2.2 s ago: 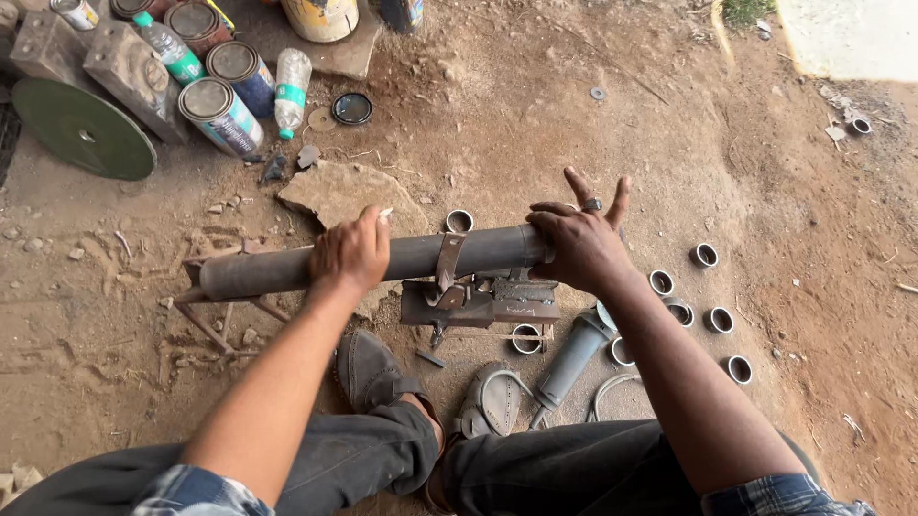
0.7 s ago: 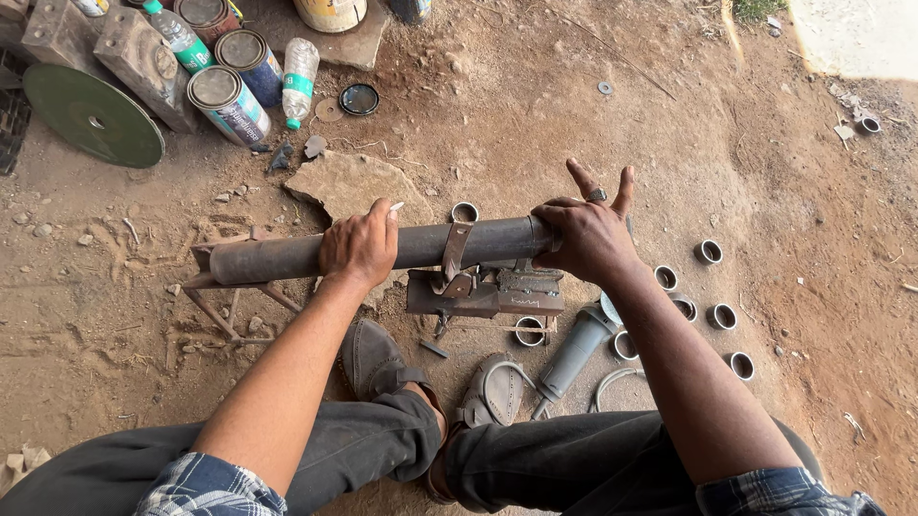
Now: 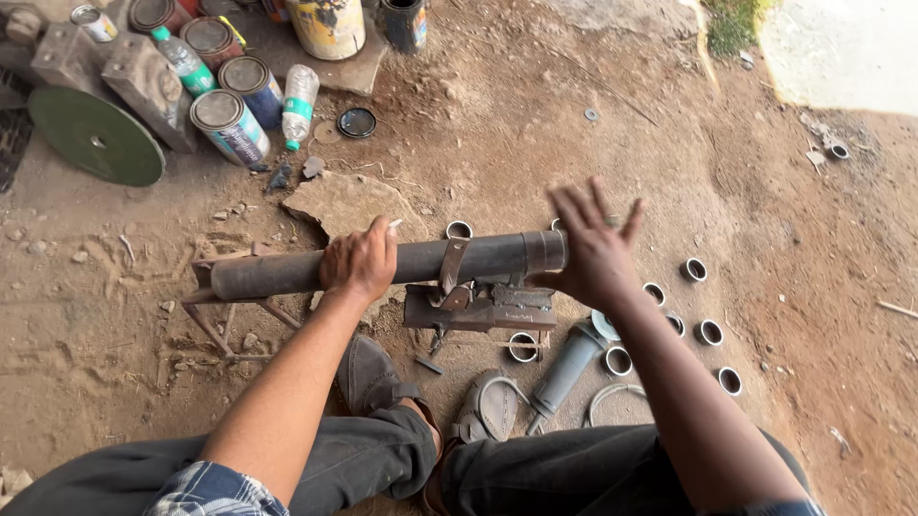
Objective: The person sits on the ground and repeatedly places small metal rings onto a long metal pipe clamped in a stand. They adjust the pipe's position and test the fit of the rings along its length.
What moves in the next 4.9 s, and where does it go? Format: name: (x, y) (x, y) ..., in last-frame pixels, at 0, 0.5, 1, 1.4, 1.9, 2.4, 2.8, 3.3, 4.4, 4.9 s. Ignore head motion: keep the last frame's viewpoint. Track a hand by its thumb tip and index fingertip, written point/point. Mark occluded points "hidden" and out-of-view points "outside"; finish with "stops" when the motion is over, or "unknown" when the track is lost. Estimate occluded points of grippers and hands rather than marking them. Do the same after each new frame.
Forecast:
white chalk piece: (394, 224) (394, 222) (396, 222) (395, 220) (395, 224) (388, 214) (519, 230) hidden (597, 225) hidden
left hand: (391, 228)/(387, 227) (389, 223)/(385, 230) (391, 227)/(387, 230) (391, 230)/(386, 230) (391, 228)/(387, 230) (387, 216)/(387, 228) (512, 238)/(505, 243) (539, 256)/(535, 237) (506, 323)/(526, 316) (380, 289)/(404, 231)
right hand: (529, 288)/(549, 187) (528, 304)/(530, 219) (527, 276)/(520, 229) (530, 275)/(520, 230) (527, 284)/(519, 225) (559, 265)/(585, 186) (557, 250)/(560, 219) (579, 241)/(576, 238) (605, 228)/(607, 219) (596, 221)/(600, 216)

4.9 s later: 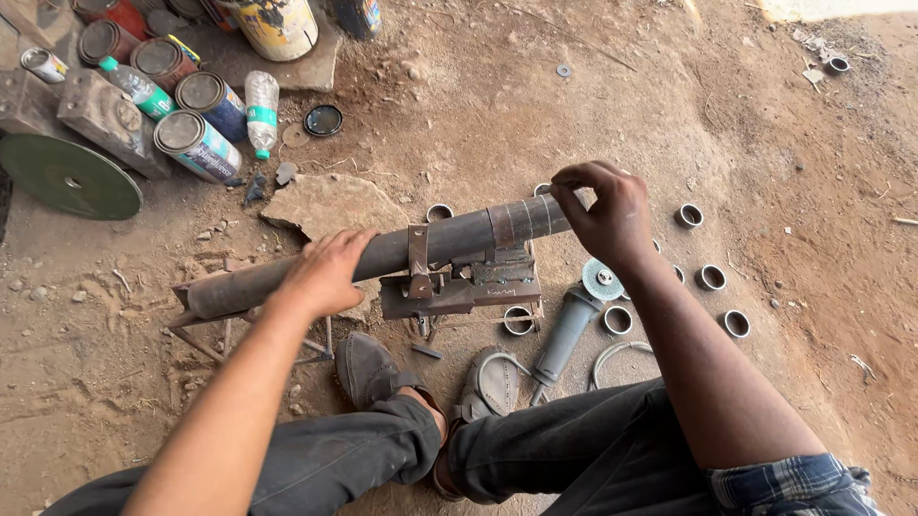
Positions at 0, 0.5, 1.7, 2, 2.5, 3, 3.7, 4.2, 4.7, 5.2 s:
long dark metal pipe: (390, 254) (393, 258) (394, 255) (397, 254) (400, 251) (398, 252) (386, 256) (385, 258) (372, 264) (372, 264)
left hand: (355, 289)/(370, 227) (359, 298)/(375, 259) (497, 255)/(493, 191) (498, 258)/(488, 217) (501, 256)/(489, 218) (498, 257)/(486, 219) (498, 257)/(485, 221) (496, 263)/(484, 219) (527, 225)/(520, 209) (491, 238)/(487, 232)
right hand: (554, 187)/(558, 181) (519, 293)/(516, 291) (540, 326)/(524, 311) (540, 324)/(528, 310) (542, 321)/(531, 311) (540, 318)/(535, 314) (534, 309)/(528, 304) (534, 306)/(525, 301) (528, 222)/(528, 213) (520, 240)/(514, 230)

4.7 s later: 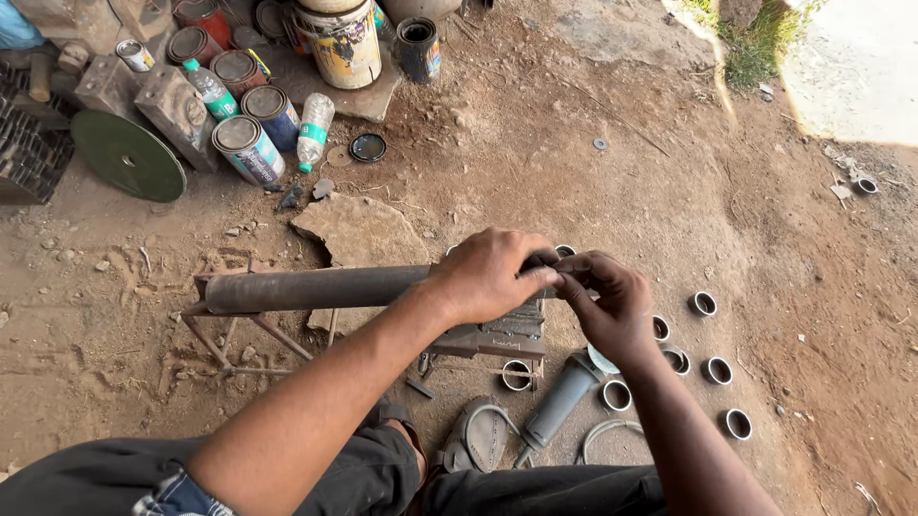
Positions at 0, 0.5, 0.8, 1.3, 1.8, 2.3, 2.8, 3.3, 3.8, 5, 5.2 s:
long dark metal pipe: (404, 285) (404, 285) (404, 285) (405, 291) (413, 294) (401, 297) (414, 293) (418, 300) (404, 296) stops
white chalk piece: hidden (534, 289) (527, 282) (518, 274) (526, 275) (518, 276) (526, 273) (530, 276) (524, 278) (523, 274) (519, 271)
left hand: (555, 282)/(549, 267) (520, 286)/(516, 281) (392, 281)/(408, 240) (376, 311)/(392, 274) (386, 293)/(405, 271) (375, 316)/(381, 284) (385, 310)/(390, 280) (385, 299)/(403, 281) (375, 310)/(376, 292) (388, 326)/(383, 287) (380, 303)/(380, 282)
right hand: (555, 280)/(556, 272) (546, 294)/(542, 284) (536, 294)/(531, 286) (524, 278)/(522, 272) (528, 270)/(527, 267) (522, 274)/(520, 274) (527, 264)/(529, 272) (534, 263)/(533, 270) (525, 273)/(525, 275) stops

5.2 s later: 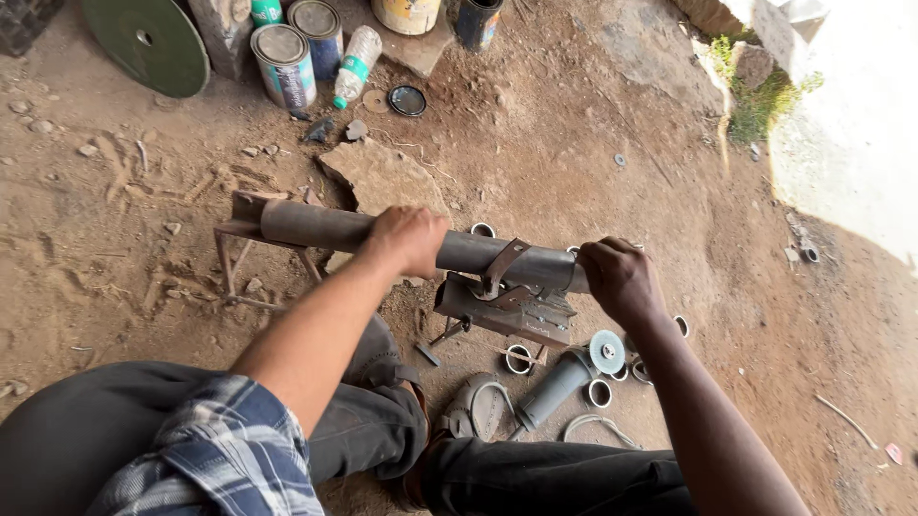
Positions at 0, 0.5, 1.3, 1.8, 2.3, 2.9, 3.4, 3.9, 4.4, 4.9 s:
long dark metal pipe: (456, 252) (458, 256) (463, 258) (479, 255) (498, 252) (505, 249) (462, 245) stops
white chalk piece: (575, 257) (575, 260) hidden hidden hidden (574, 279) (445, 197) (438, 209) (444, 213) (452, 206)
left hand: (423, 260)/(425, 240) (426, 282)/(428, 245) (421, 246)/(440, 229) (435, 272)/(442, 224) (471, 229)/(481, 197) (582, 285)/(565, 274) (448, 195)/(438, 193) (434, 207)/(423, 216) (437, 214)/(428, 218) (445, 208)/(441, 205)
right hand: (582, 255)/(580, 255) (581, 263)/(580, 262) (640, 257)/(641, 252) (675, 250)/(667, 245) (629, 268)/(627, 260) (579, 286)/(576, 280) (566, 294)/(580, 246) (557, 293)/(567, 248) (569, 288)/(570, 265) (579, 286)/(570, 255)

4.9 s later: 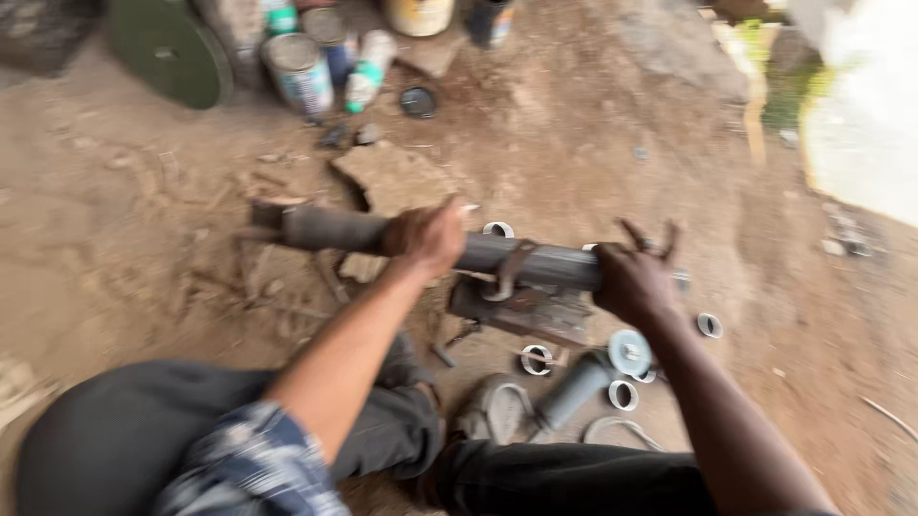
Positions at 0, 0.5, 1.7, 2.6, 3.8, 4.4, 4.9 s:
long dark metal pipe: (480, 252) (521, 257) (495, 253) stops
white chalk piece: (470, 208) (492, 210) (474, 211) (469, 210) (469, 212) stops
metal sleeve ring: (604, 271) (625, 271) (617, 272) (610, 272) (600, 271) stops
left hand: (463, 210)/(459, 207) (480, 209)/(474, 219) (466, 214)/(455, 219) (464, 213)/(456, 217) (464, 218)/(456, 216) (464, 218)/(456, 220) (467, 218)/(461, 222)
right hand: (602, 286)/(592, 254) (614, 285)/(610, 256) (608, 284)/(610, 261) (605, 296)/(603, 268) (598, 300)/(591, 272) (598, 289)/(601, 273) (594, 301)/(587, 268)

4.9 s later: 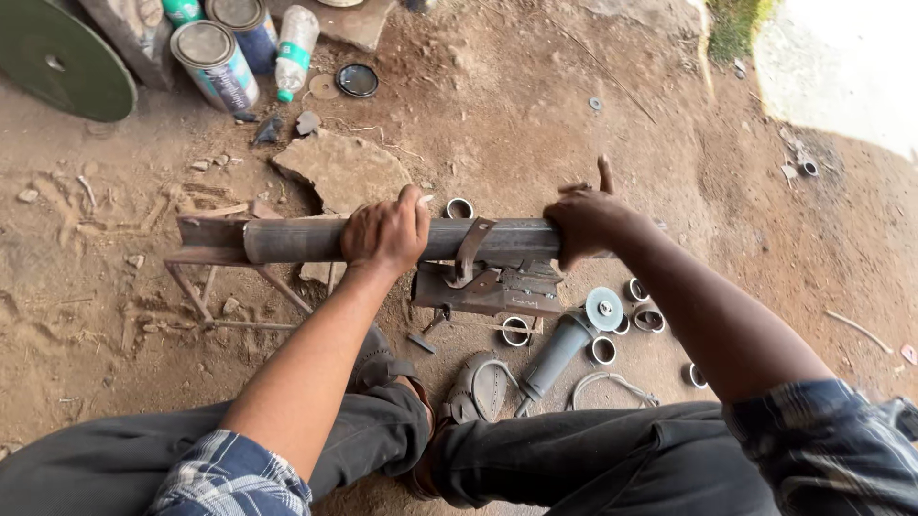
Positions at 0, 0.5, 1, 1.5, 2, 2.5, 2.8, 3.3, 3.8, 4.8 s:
long dark metal pipe: (453, 239) (456, 239) (466, 236) (468, 232) (466, 234) (459, 239) (466, 237) (471, 235) stops
right hand: (564, 267)/(552, 234) (561, 266)/(551, 235) (634, 237)/(655, 189) (558, 256)/(561, 203) (567, 259)/(558, 228) (580, 274)/(596, 185) (556, 276)/(557, 201) (569, 247)/(563, 222) (570, 248)/(561, 223) (558, 245)/(544, 254)

